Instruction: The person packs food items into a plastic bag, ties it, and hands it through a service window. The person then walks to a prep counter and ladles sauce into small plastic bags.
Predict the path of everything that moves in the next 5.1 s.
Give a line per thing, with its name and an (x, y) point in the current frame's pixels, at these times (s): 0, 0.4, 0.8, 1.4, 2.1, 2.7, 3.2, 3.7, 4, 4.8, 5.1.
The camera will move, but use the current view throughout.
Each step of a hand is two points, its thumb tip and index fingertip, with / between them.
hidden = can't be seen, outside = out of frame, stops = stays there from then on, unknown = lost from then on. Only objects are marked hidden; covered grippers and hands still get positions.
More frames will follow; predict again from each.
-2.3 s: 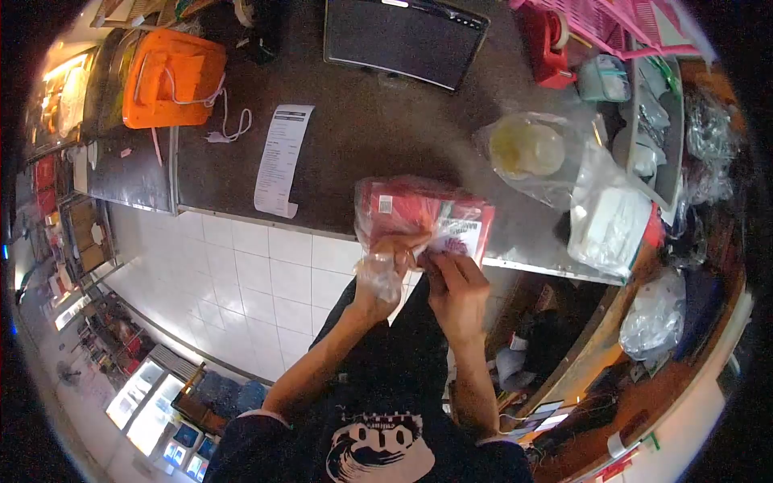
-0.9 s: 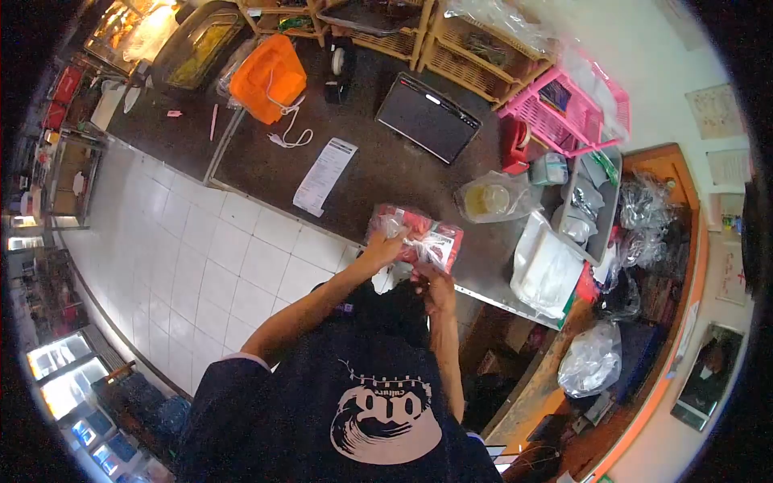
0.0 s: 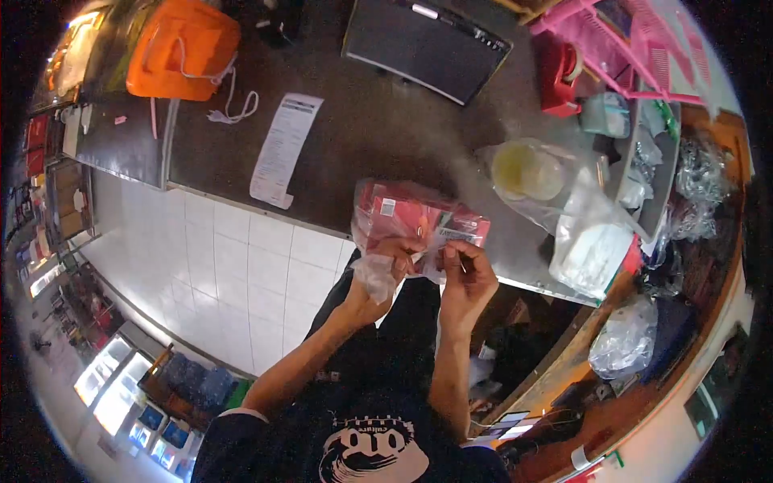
white paper receipt: (284, 150) (284, 150) (284, 150) (284, 150) (284, 150) (284, 150) (284, 150) (284, 150) (284, 145) (358, 300) (466, 372)
strip of clear tape: hidden hidden hidden hidden hidden hidden hidden hidden (305, 123) (326, 371) (475, 389)
left hand: (405, 260)/(408, 266) (407, 260)/(407, 269) (407, 263)/(405, 271) (413, 271)/(412, 266) (389, 299)/(391, 276) (552, 109)/(565, 107) (570, 119)/(569, 119) (661, 323)/(662, 316) (222, 77)/(221, 74) (272, 345)/(264, 356) (430, 391)/(418, 398)
right hand: (447, 250)/(449, 246) (441, 252)/(462, 240) (436, 254)/(453, 240) (441, 246)/(441, 238) (479, 252)/(481, 241) (584, 82)/(573, 86) (579, 217)/(574, 216) (571, 302)/(569, 305) (360, 153)/(391, 162) (412, 395)/(428, 400) (515, 385)/(526, 388)

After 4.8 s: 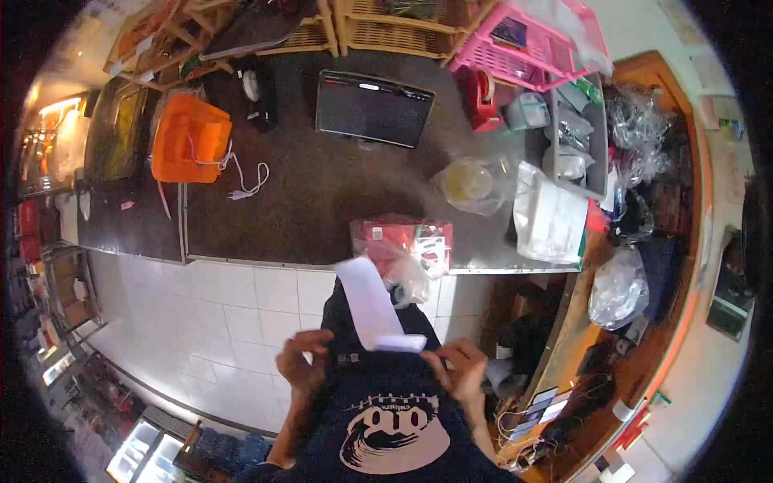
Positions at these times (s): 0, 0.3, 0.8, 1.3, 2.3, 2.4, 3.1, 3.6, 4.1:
plastic bag of red food boxes: (405, 249) (405, 249) (405, 249) (405, 249) (378, 244) (379, 250) (415, 245) (439, 237) (436, 272)
white paper receipt: (372, 308) (470, 340) (421, 255) (456, 295) (438, 284) (438, 290) (476, 278) (478, 284) (481, 289)
bagged cup of yellow drink: (469, 184) (469, 184) (469, 184) (491, 186) (311, 414) (312, 392) (369, 306) (374, 269) (355, 258)
strip of clear tape: (362, 347) (473, 338) (398, 240) hidden hidden hidden hidden hidden hidden
left hand: (321, 338)/(318, 344) (437, 340)/(429, 342) (373, 238)/(356, 236) (505, 210)/(494, 199) (324, 428)/(317, 429) (323, 402)/(316, 403) (386, 332)/(374, 332) (382, 285)/(365, 276) (356, 265)/(337, 252)
right hand: (428, 354)/(440, 354) (508, 335)/(519, 336) (442, 234)/(444, 239) (533, 190)/(546, 188) (382, 314)/(384, 302) (384, 319)/(381, 314) (449, 288)/(450, 263) (496, 264)/(511, 243) (500, 312)/(490, 301)

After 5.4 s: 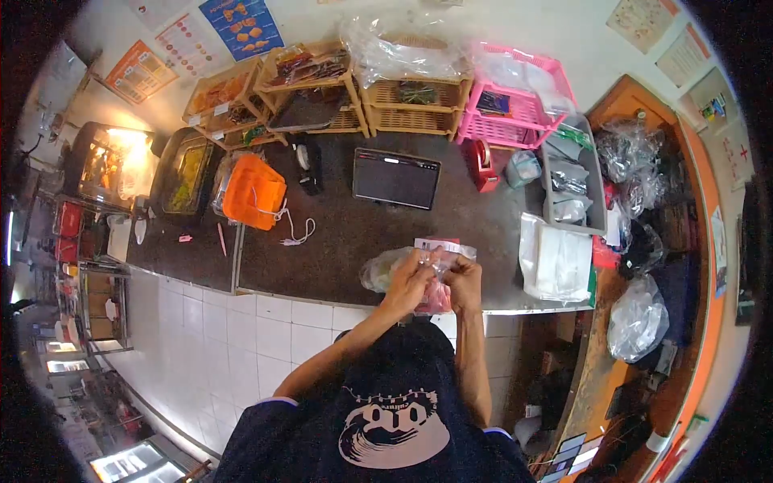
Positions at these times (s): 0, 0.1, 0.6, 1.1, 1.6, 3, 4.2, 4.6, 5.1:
plastic bag of red food boxes: (435, 290) (436, 291) (440, 291) (445, 291) (445, 289) (455, 286) stops
bagged cup of yellow drink: (384, 270) (387, 271) (413, 281) (416, 271) (419, 274) (439, 258) (429, 269) (423, 262) (428, 253)
left hand: (431, 268)/(434, 261) (433, 267)/(436, 260) (401, 266)/(402, 258) (420, 276)/(420, 250) (427, 258)/(434, 267) (435, 254)/(438, 256) (426, 251)/(430, 252) (426, 245)/(429, 244) (428, 257)/(431, 246)
right hand: (440, 272)/(438, 255) (442, 272)/(438, 257) (452, 274)/(452, 272) (430, 264)/(427, 262) (452, 236)/(450, 239) (542, 148)/(540, 148) (457, 272)/(457, 267) (472, 281)/(472, 273) (423, 263)/(431, 257)

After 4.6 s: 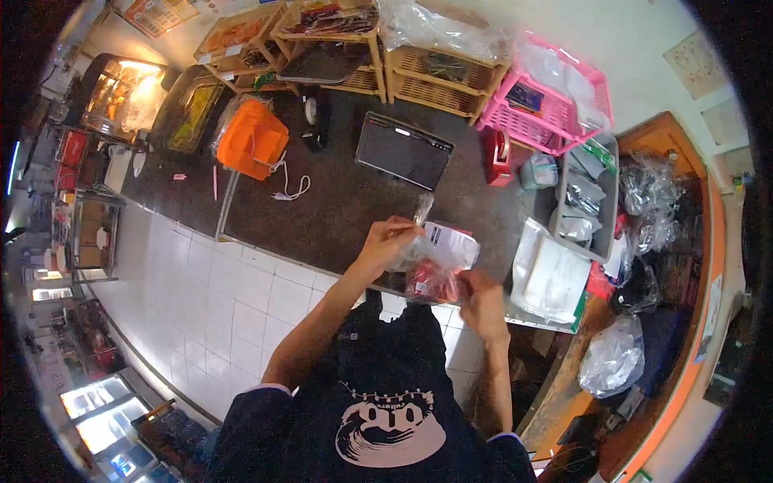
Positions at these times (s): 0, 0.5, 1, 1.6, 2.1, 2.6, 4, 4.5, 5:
white paper receipt: (451, 244) (451, 244) (451, 244) (451, 244) (451, 244) (451, 244) (451, 244) (451, 244) (431, 236)
bagged cup of yellow drink: (411, 250) (417, 243) (416, 233) (400, 228) (401, 230) (403, 231) (403, 235) (408, 244) (417, 255)
left hand: (417, 233)/(421, 232) (416, 247)/(422, 236) (414, 247)/(416, 237) (414, 252)/(420, 238) (418, 252)/(421, 244) (424, 261)/(425, 248) (412, 256)/(416, 248) (411, 251)/(406, 253) (419, 245)/(422, 242)
right hand: (457, 284)/(459, 275) (410, 251)/(419, 247) (419, 249)/(424, 244) (430, 238)/(433, 232) (432, 243)/(432, 238) (440, 240)/(452, 230) (444, 233)/(438, 224) (439, 242)/(438, 231) (437, 242)/(441, 225)

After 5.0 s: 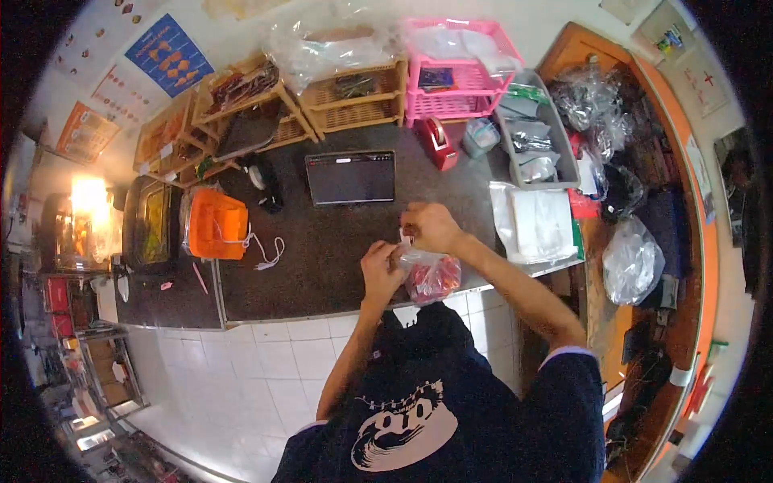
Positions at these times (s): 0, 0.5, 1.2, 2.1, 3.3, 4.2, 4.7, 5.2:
plastic bag of red food boxes: (432, 277) (455, 290) (713, 276) (714, 213) hidden hidden hidden hidden
white paper receipt: (408, 239) (469, 249) (745, 244) hidden hidden hidden hidden hidden
bagged cup of yellow drink: (401, 261) (438, 284) (745, 245) (721, 188) hidden hidden hidden hidden
left hand: (399, 251)/(400, 247) (443, 273)/(445, 268) (711, 216)/(704, 193) (595, 251)/(588, 242) (533, 462)/(530, 461) outside outside outside
right hand: (413, 241)/(410, 224) (473, 285)/(475, 274) unknown

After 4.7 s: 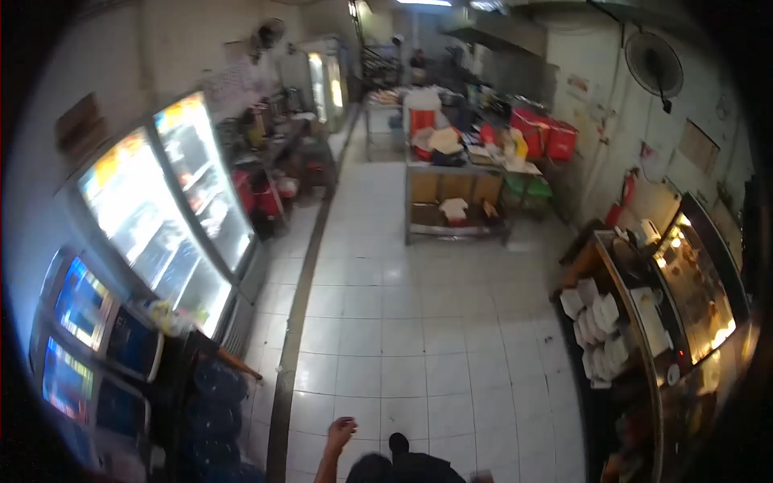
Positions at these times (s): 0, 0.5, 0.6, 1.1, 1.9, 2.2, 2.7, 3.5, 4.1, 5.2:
small clear plastic bag: hidden hidden hidden hidden (277, 128) (277, 134) (274, 118) (275, 120) (268, 123) (267, 112)
left hand: (351, 422)/(351, 419) (274, 250)/(278, 253) (280, 212)/(285, 214) (283, 158)/(284, 162) (273, 142)/(273, 145) (279, 132)/(279, 135) (276, 118)/(275, 120) (274, 121)/(277, 125) (271, 125)/(272, 128) (270, 114)/(262, 114)
right hand: (470, 452)/(472, 453) (363, 257)/(364, 259) (371, 286)/(372, 287) (332, 166)/(333, 167) (285, 125)/(285, 126) (282, 136)/(281, 137) (274, 118)/(274, 119) (276, 120)/(273, 123) (270, 121)/(267, 124) (270, 116)/(266, 116)

